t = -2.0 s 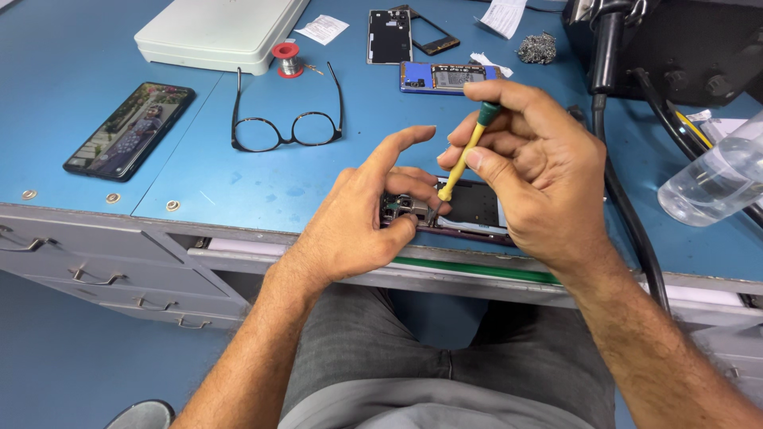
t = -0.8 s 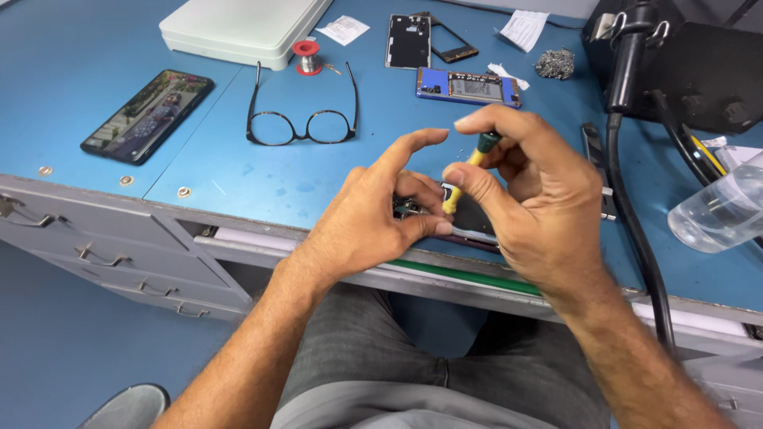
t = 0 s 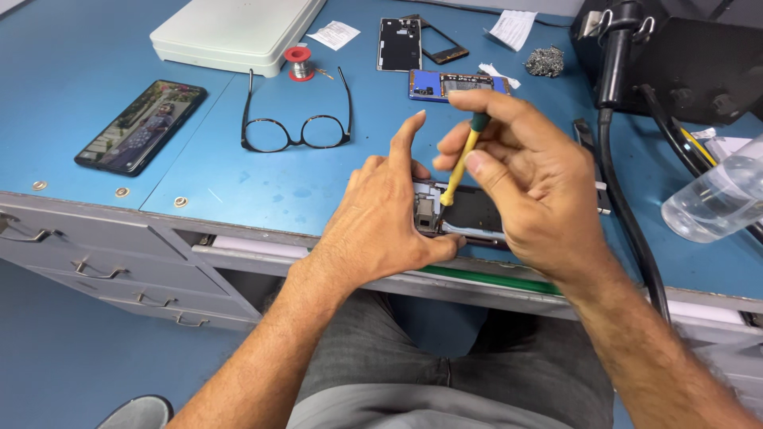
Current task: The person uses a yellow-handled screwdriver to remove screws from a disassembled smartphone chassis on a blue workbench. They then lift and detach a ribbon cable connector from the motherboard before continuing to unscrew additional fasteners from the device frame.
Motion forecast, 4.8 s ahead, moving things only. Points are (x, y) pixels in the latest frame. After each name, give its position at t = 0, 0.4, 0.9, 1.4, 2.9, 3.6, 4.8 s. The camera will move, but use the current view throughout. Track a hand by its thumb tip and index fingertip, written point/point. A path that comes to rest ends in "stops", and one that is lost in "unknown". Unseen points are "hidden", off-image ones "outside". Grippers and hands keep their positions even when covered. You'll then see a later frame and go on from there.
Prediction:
yellow screwdriver with green cap: (460, 168) (459, 171) (463, 169) (475, 169) (478, 113) (430, 131) (415, 127)
left hand: (454, 247)/(412, 116) (433, 238)/(428, 195) (422, 245)/(425, 226) (420, 246)/(425, 227) (370, 136)/(400, 110) (377, 173)/(402, 141) (411, 170)/(404, 104)
right hand: (470, 164)/(460, 111) (460, 166)/(453, 109) (470, 164)/(463, 111) (482, 163)/(482, 91) (489, 96)/(501, 38) (433, 123)/(433, 64) (399, 127)/(394, 69)

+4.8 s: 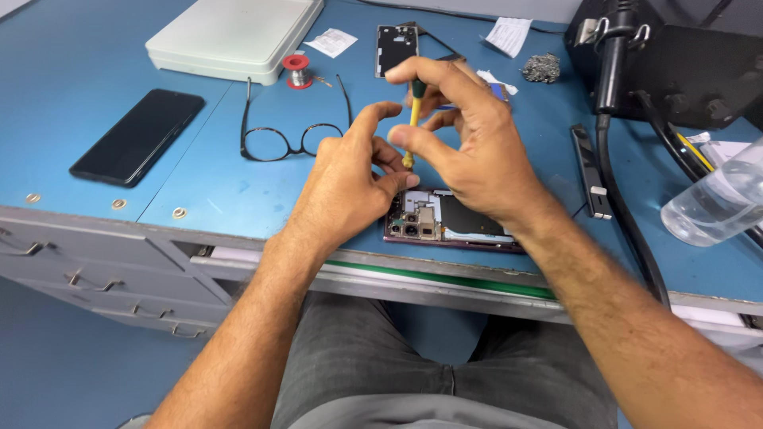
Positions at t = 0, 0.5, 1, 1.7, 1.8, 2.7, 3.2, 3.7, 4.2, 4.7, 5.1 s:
yellow screwdriver with green cap: (412, 131) (414, 130) (417, 132) (420, 132) (426, 132) (511, 105) (443, 125) (445, 122) (506, 100) (445, 146) (445, 150)
left hand: (409, 174)/(401, 108) (403, 178)/(388, 95) (398, 182)/(392, 92) (394, 179)/(389, 85) (395, 177)/(392, 79) (403, 142)/(433, 95) (378, 168)/(387, 118) (402, 183)/(405, 126) (392, 140)/(406, 88) (402, 189)/(414, 129) (402, 189)/(414, 132)
right hand: (397, 131)/(391, 74) (400, 122)/(393, 76) (406, 123)/(395, 72) (414, 122)/(408, 62) (430, 120)/(424, 55) (525, 90)/(544, 25) (453, 112)/(455, 55) (457, 105)/(461, 54) (526, 73)/(539, 21) (454, 129)/(453, 80) (456, 131)/(453, 81)

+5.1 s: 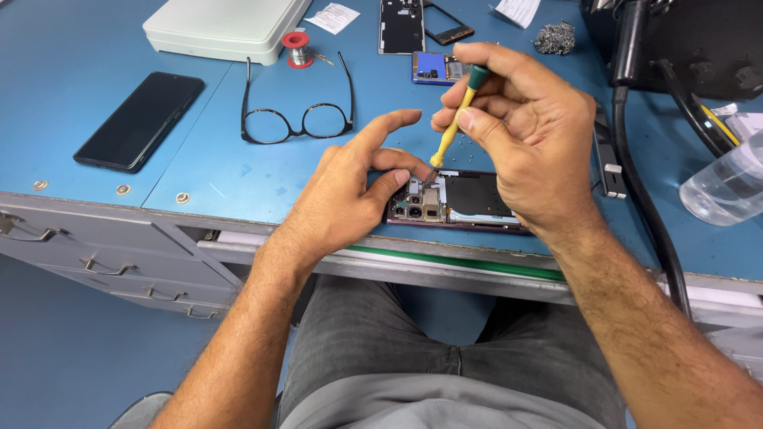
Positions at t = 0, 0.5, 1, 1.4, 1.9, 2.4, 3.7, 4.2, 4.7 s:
yellow screwdriver with green cap: (452, 130) (437, 139) (434, 135) (431, 140) (428, 135) (436, 135) (473, 99) (424, 125) (422, 122)
left hand: (406, 173)/(418, 112) (430, 183)/(418, 103) (425, 181)/(413, 100) (440, 187)/(414, 102) (408, 229)/(395, 84) (420, 229)/(410, 101) (415, 163)/(423, 140) (390, 155)/(400, 100) (391, 156)/(401, 98)
right hand: (463, 110)/(459, 55) (419, 132)/(430, 80) (417, 135)/(421, 76) (411, 120)/(404, 60) (418, 128)/(405, 73) (441, 118)/(423, 66) (483, 86)/(494, 3) (432, 109)/(426, 48) (430, 109)/(420, 52)

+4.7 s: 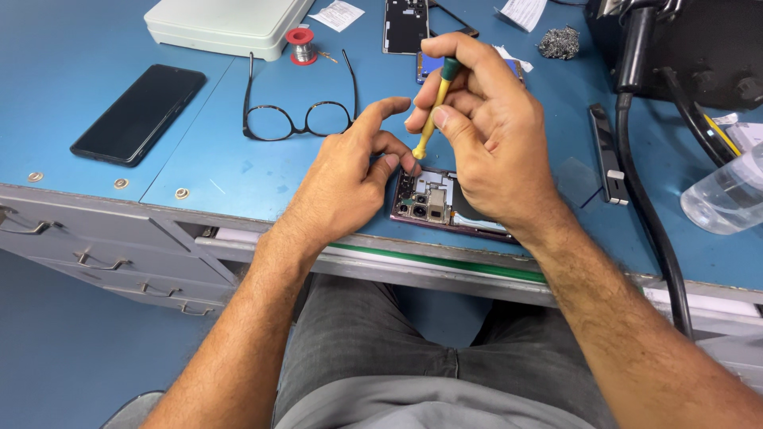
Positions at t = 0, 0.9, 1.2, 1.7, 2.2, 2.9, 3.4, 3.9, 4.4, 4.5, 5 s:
yellow screwdriver with green cap: (430, 123) (423, 126) (424, 123) (415, 121) (417, 114) (422, 118) (427, 114) (430, 116) (516, 87) (521, 78) (496, 97)
left hand: (397, 156)/(409, 98) (406, 177)/(403, 99) (426, 172)/(399, 86) (419, 169)/(398, 82) (416, 170)/(396, 85) (419, 165)/(401, 77) (408, 172)/(405, 67) (405, 172)/(409, 67) (410, 180)/(425, 97) (400, 179)/(407, 100) (367, 115)/(365, 50)
right hand: (438, 110)/(431, 53) (418, 122)/(405, 63) (410, 116)/(405, 56) (410, 111)/(392, 52) (406, 95)/(394, 32) (416, 104)/(402, 59) (432, 92)/(404, 40) (439, 111)/(424, 23) (529, 71)/outside (544, 65)/outside (514, 85)/(542, 9)

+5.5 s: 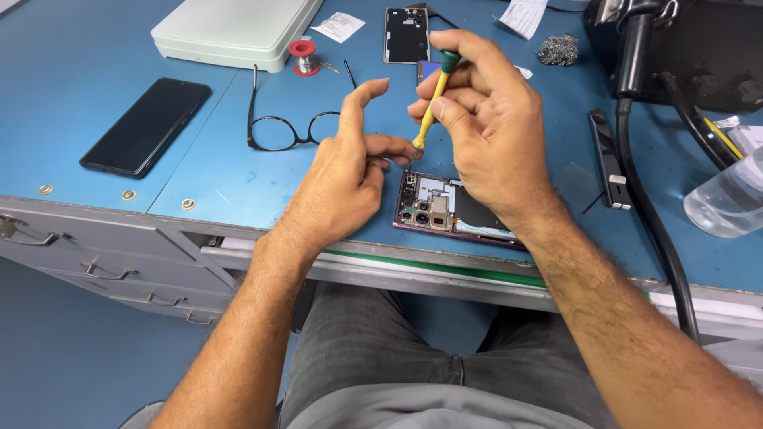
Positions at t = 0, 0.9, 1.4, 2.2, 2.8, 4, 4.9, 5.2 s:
yellow screwdriver with green cap: (430, 113) (430, 112) (434, 106) (435, 108) (471, 85) (503, 99) (439, 145) (428, 152)
left hand: (369, 165)/(381, 79) (419, 149)/(390, 65) (423, 155)/(398, 66) (409, 163)/(405, 72) (409, 180)/(408, 59) (403, 167)/(431, 102) (394, 154)/(398, 107) (393, 174)/(400, 117)
right hand: (437, 102)/(436, 39) (415, 98)/(414, 54) (418, 83)/(413, 38) (423, 89)/(415, 30) (490, 66)/(505, 7) (520, 79)/(538, 11) (453, 127)/(455, 63) (440, 135)/(437, 76)

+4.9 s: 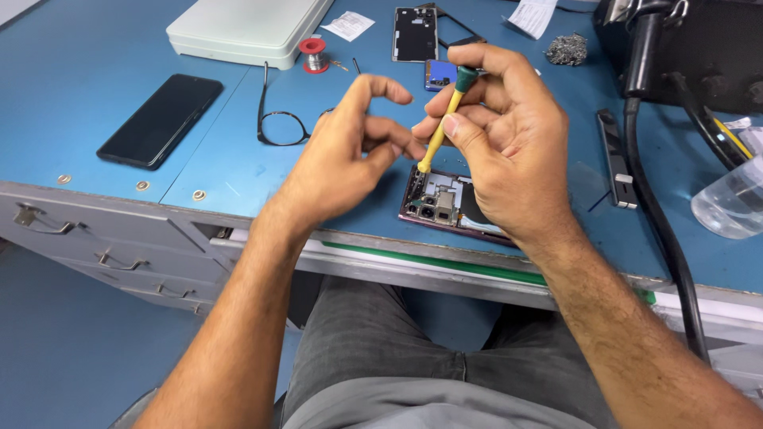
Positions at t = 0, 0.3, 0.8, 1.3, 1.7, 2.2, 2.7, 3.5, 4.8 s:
yellow screwdriver with green cap: (439, 136) (428, 142) (420, 154) (410, 153) (417, 148) (415, 147) (413, 153) (471, 137) (425, 159)
left hand: (395, 145)/(400, 99) (395, 165)/(402, 109) (413, 194)/(402, 103) (415, 200)/(403, 106) (416, 225)/(407, 103) (426, 231)/(405, 96) (426, 235)/(403, 109) (402, 232)/(375, 94) (421, 216)/(414, 192)
right hand: (452, 118)/(455, 54) (439, 126)/(437, 68) (405, 151)/(415, 99) (406, 146)/(401, 98) (423, 135)/(408, 87) (418, 139)/(407, 86) (393, 149)/(387, 88) (479, 119)/(490, 53) (436, 163)/(421, 107)

